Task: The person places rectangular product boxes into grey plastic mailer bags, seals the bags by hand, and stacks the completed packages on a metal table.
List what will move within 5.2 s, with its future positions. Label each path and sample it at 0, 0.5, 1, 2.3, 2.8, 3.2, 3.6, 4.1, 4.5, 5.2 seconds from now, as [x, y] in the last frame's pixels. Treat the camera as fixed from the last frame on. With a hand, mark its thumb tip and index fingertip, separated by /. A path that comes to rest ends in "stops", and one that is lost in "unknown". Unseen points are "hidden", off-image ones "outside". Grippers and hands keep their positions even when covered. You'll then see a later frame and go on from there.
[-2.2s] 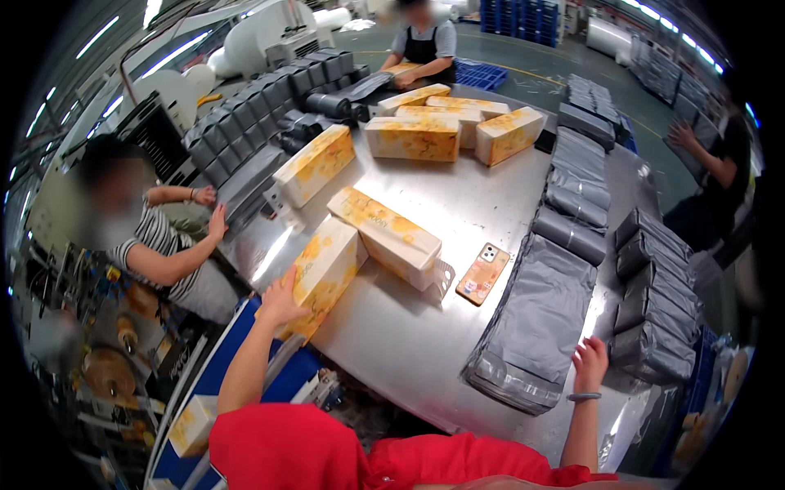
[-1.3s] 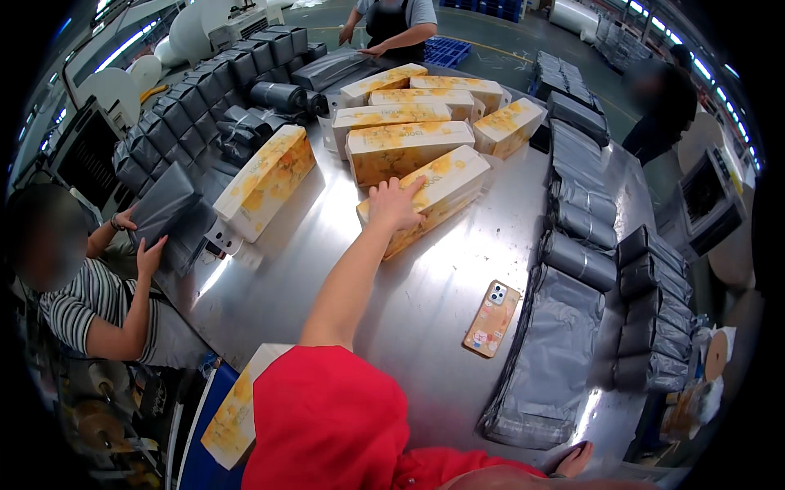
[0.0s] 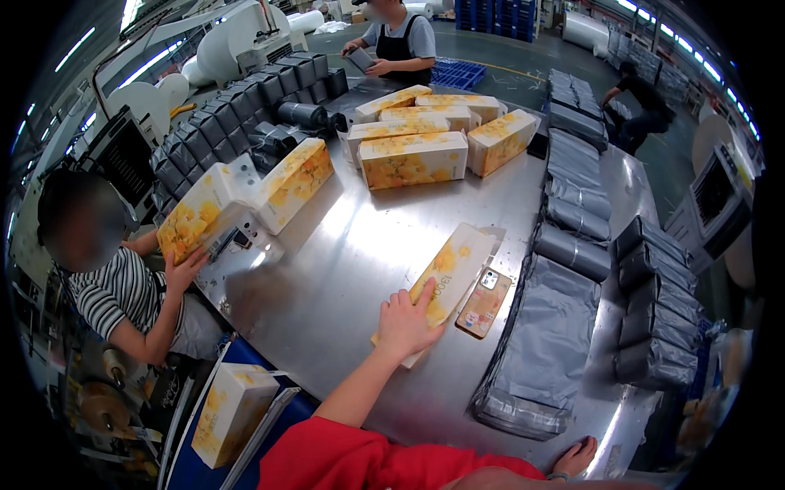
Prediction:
yellow floral tissue box: [439, 289] [440, 288] [437, 289] [445, 285] [443, 290] [448, 301] [524, 436] [513, 455] [479, 478] hidden
grey plastic mailer bag: [541, 343] [541, 343] [541, 343] [541, 343] [541, 343] [541, 343] [541, 343] [556, 349] [519, 402] [541, 359]
left hand: [442, 327]/[430, 280] [440, 325]/[432, 280] [439, 325]/[430, 281] [444, 324]/[435, 278] [436, 324]/[430, 277] [451, 316]/[435, 271] [489, 408]/[493, 393] [510, 394]/[511, 391] [450, 458]/[447, 449] [544, 444]/[544, 440]

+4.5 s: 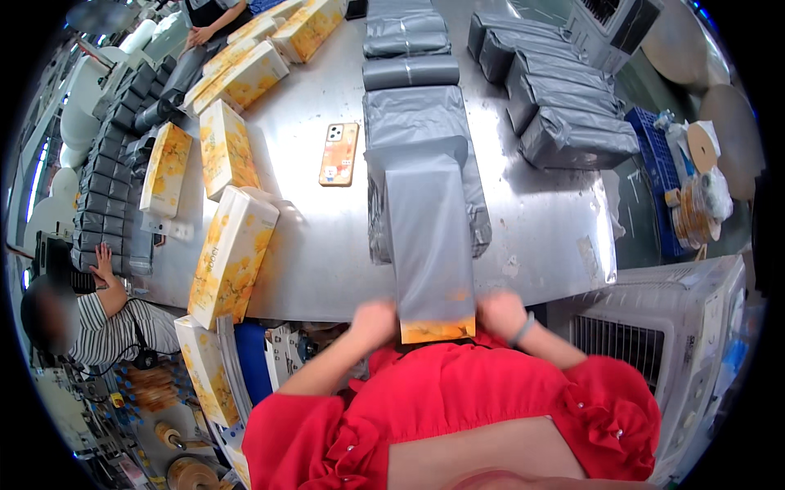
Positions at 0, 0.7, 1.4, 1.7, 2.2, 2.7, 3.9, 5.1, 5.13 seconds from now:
yellow floral tissue box: [233, 255] [233, 255] [233, 255] [233, 255] [233, 255] [233, 255] [434, 272] hidden hidden
grey plastic mailer bag: [428, 233] [421, 179] [418, 164] [416, 148] [428, 133] [562, 168] [544, 93] stops
grey plastic mailer bag: hidden hidden hidden hidden hidden [414, 165] [414, 147] [422, 164] [424, 164]
left hand: [395, 318]/[388, 310] [481, 265]/[477, 260] [391, 262]/[394, 257] [387, 201]/[387, 214] [434, 196]/[404, 175] [414, 243]/[392, 212] [408, 186]/[406, 186] [458, 233]/[450, 223] [461, 237]/[453, 225]
right hand: [477, 309]/[483, 307] [481, 270]/[475, 267] [491, 237]/[477, 232] [471, 191]/[475, 205] [462, 167]/[461, 154] [615, 170]/[598, 132] [480, 197]/[479, 191] [484, 252]/[492, 260] [485, 252]/[492, 260]

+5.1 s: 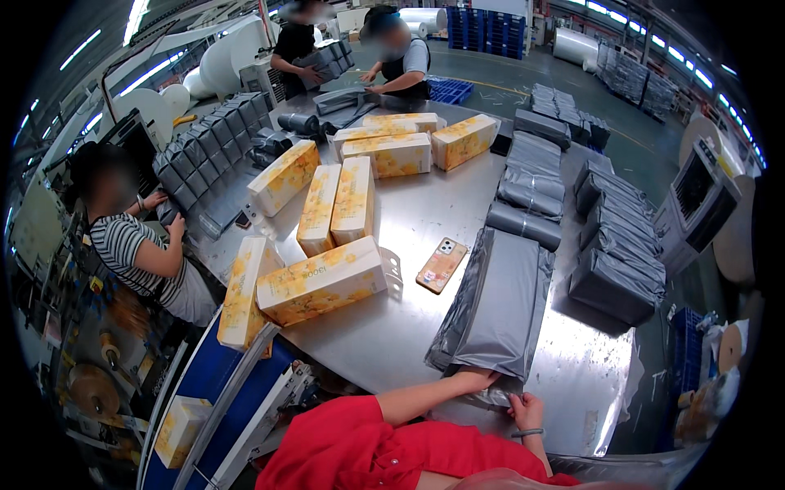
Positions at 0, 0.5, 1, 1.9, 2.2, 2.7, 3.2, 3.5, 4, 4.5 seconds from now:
yellow floral tissue box: [321, 282] [321, 282] [321, 282] [321, 282] [321, 282] [367, 252] [484, 318] [502, 364] [509, 366] hidden
grey plastic mailer bag: [500, 306] [498, 308] [496, 314] [506, 291] [527, 276] [602, 304] stops
grey plastic mailer bag: hidden hidden hidden hidden hidden [495, 304] [495, 304] [503, 294] [508, 288] [501, 317]
left hand: [501, 375]/[498, 364] [516, 399]/[515, 394] [308, 464]/[310, 463] [467, 324]/[461, 313] [510, 316]/[502, 289] [360, 278]/[373, 235] [448, 303]/[445, 277] [461, 339]/[468, 330] [463, 328]/[463, 323] [436, 384]/[421, 382]
right hand: [511, 396]/[513, 405] [516, 401]/[511, 397] [522, 410]/[525, 393] [529, 338]/[527, 339] [545, 322]/[534, 317] [631, 321]/[637, 291] [571, 302]/[570, 290] [534, 352]/[524, 351] [521, 352]/[526, 351] [502, 409]/[510, 414]

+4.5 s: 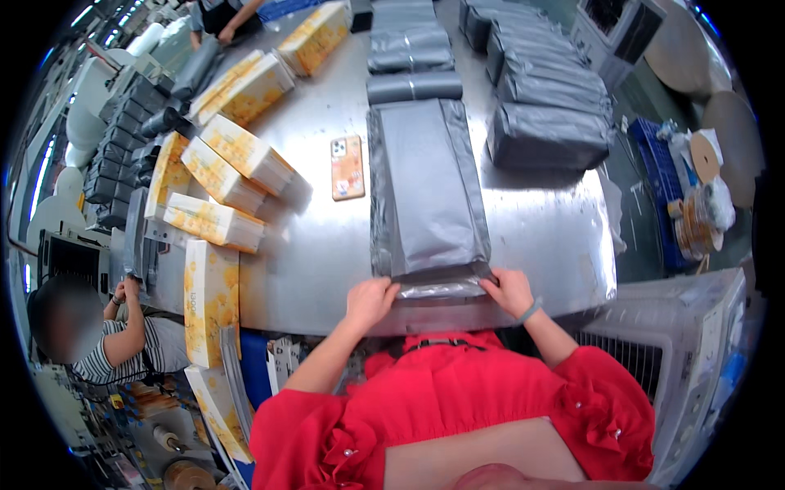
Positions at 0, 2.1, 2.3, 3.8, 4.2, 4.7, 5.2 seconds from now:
yellow floral tissue box: [221, 410] [221, 410] [221, 410] [340, 197] [453, 289] [444, 277] hidden
grey plastic mailer bag: [428, 190] [436, 155] [433, 162] [571, 164] stops
grey plastic mailer bag: hidden hidden hidden [443, 185] [422, 162] [412, 159] [428, 202]
left hand: [399, 289]/[385, 294] [408, 207]/[401, 209] [406, 205]/[389, 196] [341, 183]/[339, 160] [404, 216]/[403, 213] [392, 235]/[389, 231] [396, 292]/[384, 295]
right hand: [482, 283]/[493, 284] [480, 192]/[483, 198] [483, 194]/[483, 192] [504, 149]/[499, 131] [478, 213]/[475, 210] [472, 231]/[475, 231] [477, 290]/[490, 285]

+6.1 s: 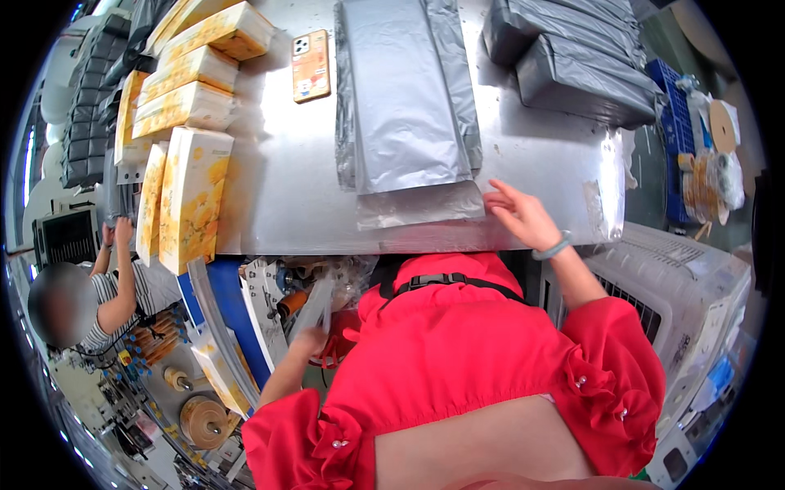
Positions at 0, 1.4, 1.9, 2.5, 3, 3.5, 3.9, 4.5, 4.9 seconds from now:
yellow floral tissue box: [194, 196] [194, 196] [194, 196] [294, 118] [438, 209] [435, 189] hidden hidden hidden
grey plastic mailer bag: [405, 104] [579, 161] [575, 57] [569, 27] stops
grey plastic mailer bag: hidden [406, 78] [406, 78] [406, 78] [393, 56] [400, 54] [391, 81] [399, 90] [398, 81]
left hand: [331, 315]/[333, 304] [463, 20]/[454, 23] [317, 103]/[288, 74] [269, 139]/[275, 105] [385, 115]/[385, 111] [388, 143]/[385, 140] [376, 194]/[367, 196] [442, 214]/[444, 205] [334, 230]/[347, 215]
right hand: [499, 209]/[487, 191] [621, 203]/[634, 148] [632, 80]/[624, 41] [475, 43]/[474, 24] [472, 130]/[470, 120] [473, 137]/[479, 134] [476, 180]/[483, 186] [473, 198]/[465, 191] [486, 178]/[464, 169]

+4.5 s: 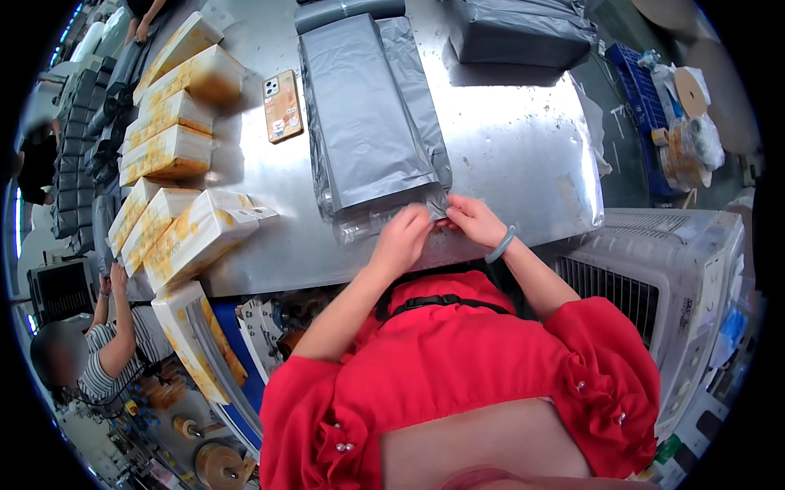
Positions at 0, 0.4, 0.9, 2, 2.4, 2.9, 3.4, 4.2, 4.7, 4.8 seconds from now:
yellow floral tissue box: [202, 239] [202, 239] [202, 239] [190, 193] [415, 215] [394, 241] hidden hidden hidden hidden
grey plastic mailer bag: [365, 120] [364, 111] [366, 85] [550, 64] stops
grey plastic mailer bag: hidden hidden hidden [297, 105] [297, 105] [348, 102] [366, 151] [373, 126] [368, 102] [369, 90]
left hand: [422, 232]/[422, 223] [321, 262]/[331, 245] [335, 142]/[334, 152] [205, 204]/[191, 159] [345, 177]/[344, 166] [336, 170]/[332, 162] [351, 255]/[344, 256] [335, 334]/[334, 327] [329, 183]/[324, 185] [329, 152]/[325, 161]
right hand: [449, 213]/[441, 207] [458, 191]/[436, 186] [431, 115]/[436, 135] [520, 68]/[528, 36] [438, 114]/[428, 114] [429, 151]/[433, 143] [452, 240]/[456, 239] [464, 215]/[453, 193] [442, 148]/[445, 151] [431, 124]/[437, 140]

